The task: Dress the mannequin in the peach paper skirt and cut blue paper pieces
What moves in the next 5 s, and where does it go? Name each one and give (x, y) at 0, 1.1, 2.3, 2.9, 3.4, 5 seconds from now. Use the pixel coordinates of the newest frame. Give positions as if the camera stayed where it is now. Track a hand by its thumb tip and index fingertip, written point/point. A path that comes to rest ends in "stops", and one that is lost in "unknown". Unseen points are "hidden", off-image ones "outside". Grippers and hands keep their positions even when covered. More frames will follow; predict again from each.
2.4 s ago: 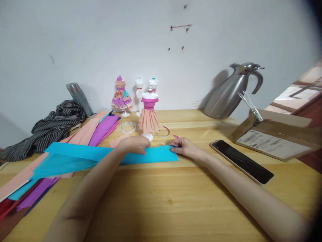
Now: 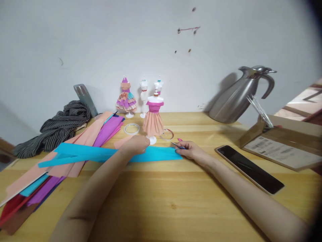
wide blue crepe paper sheet: (107, 155) (106, 155) (112, 162) (106, 165) (107, 163) (112, 165)
small blue thread snips: (180, 146) hidden (180, 146) (180, 146) (181, 144) (181, 152)
left hand: (142, 149)/(143, 149) (146, 150)/(144, 150) (150, 161)/(152, 162) (149, 162)/(151, 164) (150, 158)/(151, 157) unknown

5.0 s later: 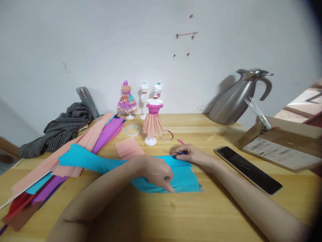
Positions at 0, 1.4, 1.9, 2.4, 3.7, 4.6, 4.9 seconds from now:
wide blue crepe paper sheet: (113, 165) (104, 170) (124, 179) (128, 179) (124, 180) (119, 174) (119, 173)
narrow light blue paper strip: (40, 184) (40, 184) (40, 184) (40, 184) (67, 108) (122, 188) (126, 188)
small blue thread snips: (180, 153) (177, 155) (175, 154) (175, 154) (175, 154) (181, 151) (175, 165)
long peach crepe paper sheet: (92, 137) (92, 137) (76, 146) hidden (87, 131) stops
right hand: (175, 159)/(177, 159) (174, 158)/(173, 158) (174, 155)/(171, 156) (174, 154)/(172, 156) (173, 154)/(172, 156) (174, 152)/(172, 153) (168, 170)/(169, 172)

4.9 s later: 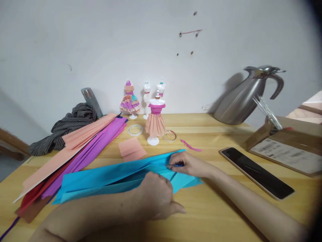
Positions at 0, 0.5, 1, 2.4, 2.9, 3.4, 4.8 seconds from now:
wide blue crepe paper sheet: (121, 172) (107, 173) (106, 173) hidden (77, 154) stops
narrow light blue paper strip: (128, 186) (127, 202) (125, 202) (119, 210) (124, 184) (132, 183) (139, 160)
small blue thread snips: (178, 165) (176, 179) (174, 180) (175, 171) (178, 158) (181, 155) (189, 171)
left hand: (180, 206)/(164, 189) (145, 170)/(142, 161) (145, 169)/(145, 161) unknown
right hand: (170, 170)/(171, 172) (176, 188)/(165, 178) (175, 190)/(168, 183) (169, 174)/(176, 179) (174, 161)/(179, 163) (181, 158)/(185, 160) (188, 177)/(190, 179)

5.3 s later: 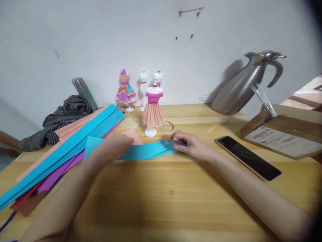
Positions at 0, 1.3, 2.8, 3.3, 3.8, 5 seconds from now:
narrow light blue paper strip: (136, 152) (146, 157) (124, 136) (142, 138) (146, 141) (151, 140)
small blue thread snips: (180, 143) (193, 147) (187, 153) stops
left hand: (125, 146)/(126, 149) (110, 145)/(110, 146) unknown
right hand: (172, 145)/(177, 146) (196, 151)/(196, 153) (168, 156)/(159, 143) (187, 130)/(189, 131) (186, 129)/(189, 130) (200, 133)/(194, 129)

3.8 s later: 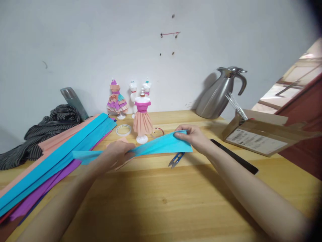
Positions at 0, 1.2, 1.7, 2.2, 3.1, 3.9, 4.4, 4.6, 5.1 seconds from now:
narrow light blue paper strip: (137, 150) (142, 148) (136, 145) (127, 152) (125, 165) (130, 160) (130, 160) (129, 158) (129, 161)
right hand: (173, 135)/(176, 136) (186, 139)/(182, 135) (181, 136)/(176, 137) (172, 139)/(171, 135) (170, 142)/(170, 139) (171, 135)/(176, 143) (170, 140)/(172, 144) (173, 150)/(169, 144) (173, 143)/(172, 142)

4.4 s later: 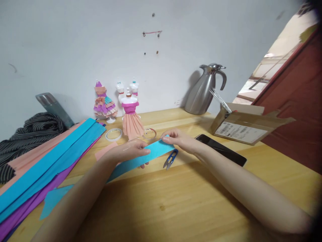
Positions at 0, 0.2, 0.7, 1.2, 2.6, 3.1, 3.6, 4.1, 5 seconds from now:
small blue thread snips: (171, 159) (171, 159) (171, 159) (171, 159) (168, 163) (162, 144) (161, 150) (158, 151) (159, 154)
left hand: (154, 152)/(150, 158) (149, 145)/(146, 152) (150, 152)/(148, 155) (150, 157)/(149, 156) (155, 145)/(150, 149) (150, 138)/(148, 143) (148, 140)/(148, 144) (146, 139)/(148, 141) (146, 140)/(148, 143)
right hand: (161, 142)/(164, 145) (165, 152)/(161, 146) (165, 144)/(164, 143) (168, 140)/(166, 140) (176, 161)/(172, 161) (161, 144)/(159, 149) (155, 142)/(154, 152) (154, 144)/(153, 153) (152, 146)/(153, 155)

